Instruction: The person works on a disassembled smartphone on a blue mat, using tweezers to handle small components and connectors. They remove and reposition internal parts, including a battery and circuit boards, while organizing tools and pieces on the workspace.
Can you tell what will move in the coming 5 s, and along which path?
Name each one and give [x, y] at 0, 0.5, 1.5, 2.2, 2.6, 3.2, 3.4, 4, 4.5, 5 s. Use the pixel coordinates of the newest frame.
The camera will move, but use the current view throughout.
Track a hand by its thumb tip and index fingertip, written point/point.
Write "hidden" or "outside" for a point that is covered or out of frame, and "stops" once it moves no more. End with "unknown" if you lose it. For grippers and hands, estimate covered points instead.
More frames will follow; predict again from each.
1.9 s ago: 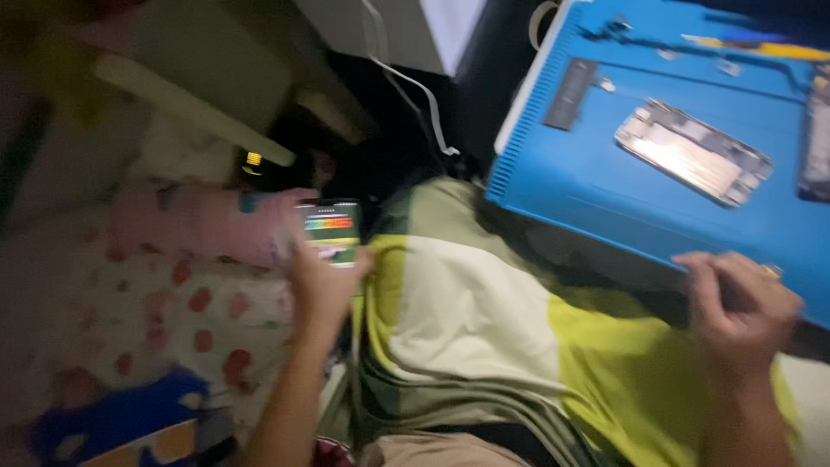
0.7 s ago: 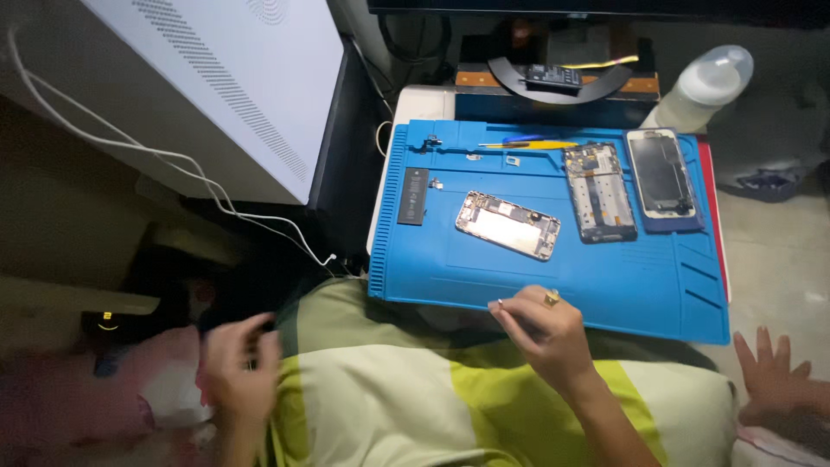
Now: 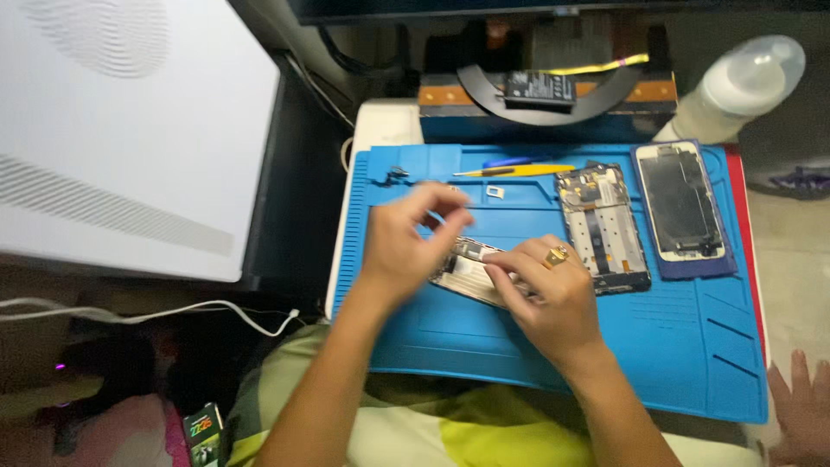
tiny metal phone component: hidden hidden [474, 252] [475, 255] [476, 255] [475, 257] [476, 258] [453, 258] [434, 258] [440, 263]
left hand: [468, 216]/[468, 205] [452, 207]/[452, 200] [467, 254]/[466, 246] [471, 255]/[471, 245] [471, 257]/[471, 248] [468, 256]/[469, 249] [468, 256]/[471, 251] [418, 249]/[429, 244] [426, 260]/[428, 255] [431, 269]/[432, 263]
right hand: [487, 261]/[485, 267] [482, 268]/[478, 263] [477, 263]/[479, 247] [476, 262]/[478, 264] [477, 263]/[478, 266] [478, 263]/[479, 266] [478, 263]/[479, 266] [460, 291]/[467, 256] [458, 288]/[445, 267] [457, 287]/[446, 268]

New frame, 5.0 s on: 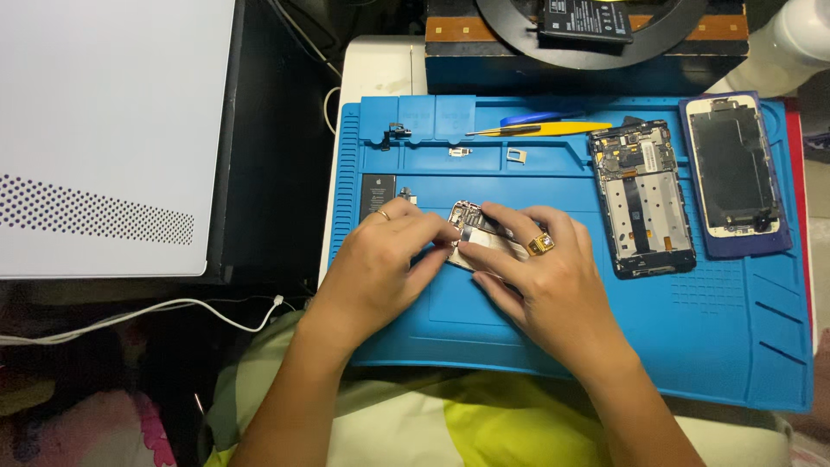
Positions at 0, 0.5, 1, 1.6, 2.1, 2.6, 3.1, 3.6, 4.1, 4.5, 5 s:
tiny metal phone component: [456, 243] [458, 243] [485, 263] [484, 262] [485, 262] [485, 263] [487, 260] [470, 252] [453, 244] stops
left hand: [446, 250]/[447, 243] [446, 250]/[450, 241] [479, 262]/[487, 253] [479, 261]/[487, 252] [480, 258]/[487, 252] [482, 255]/[491, 252] [484, 256]/[494, 250] [471, 254]/[482, 248] [445, 252]/[452, 241] stops
right hand: [476, 270]/[463, 247] [476, 269]/[465, 247] [484, 263]/[487, 253] [485, 263]/[495, 263] [485, 265]/[499, 262] [489, 263]/[497, 267] [489, 261]/[499, 267] [482, 266]/[488, 254] [476, 272]/[486, 244] stops

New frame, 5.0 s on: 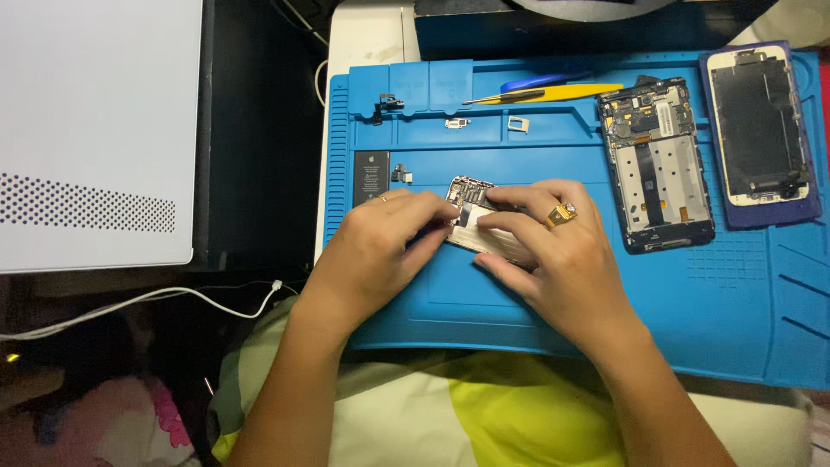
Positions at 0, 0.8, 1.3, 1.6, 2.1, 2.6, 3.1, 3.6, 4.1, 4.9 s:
left hand: [445, 231]/[446, 224] [457, 235]/[457, 232] [462, 237]/[460, 234] [452, 235]/[459, 229] [465, 238]/[461, 232] [466, 237]/[464, 227] [454, 234]/[460, 232] [418, 196]/[420, 188] [383, 180]/[379, 171] [422, 186]/[422, 187]

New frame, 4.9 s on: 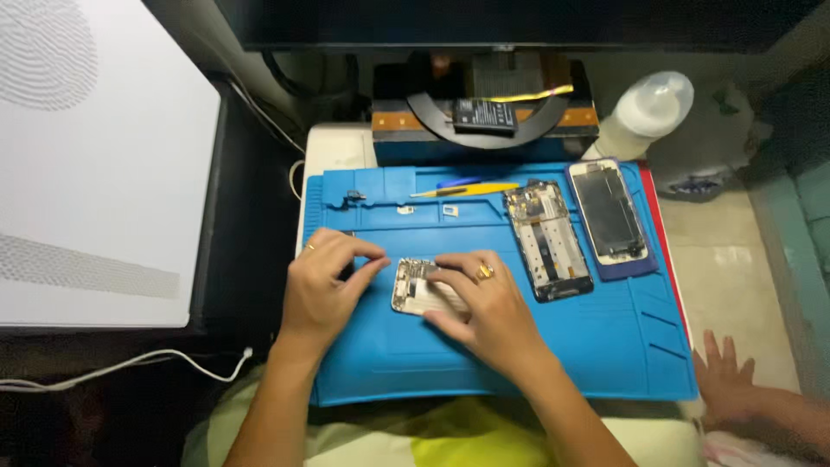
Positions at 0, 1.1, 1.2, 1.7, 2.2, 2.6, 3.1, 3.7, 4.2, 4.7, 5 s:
silver phone housing: [438, 289] [453, 284] [445, 283] [437, 275] [437, 243] [526, 209] [512, 192] stops
black phone frame with circuit board: [547, 241] [547, 241] [547, 241] [546, 235] [544, 248] [662, 239] [609, 248] [459, 298] [458, 290] stops
left hand: [383, 257]/[383, 257] [406, 277]/[401, 267] [413, 277]/[408, 293] [378, 258]/[393, 280] [379, 248]/[366, 277] [476, 210]/[477, 233] [457, 218]/[453, 204] [375, 255]/[387, 228] [366, 252]/[415, 236] [434, 294]/[441, 289] [429, 289]/[425, 284]
right hand: [428, 310]/[429, 281] [440, 313]/[458, 253] [430, 315]/[451, 250] [522, 263]/[567, 220] [523, 273]/[566, 227] [625, 268]/[677, 224] [584, 288]/[614, 236] [482, 336]/[466, 293] [416, 300]/[423, 291] [439, 293]/[439, 290] [435, 291]/[431, 293]

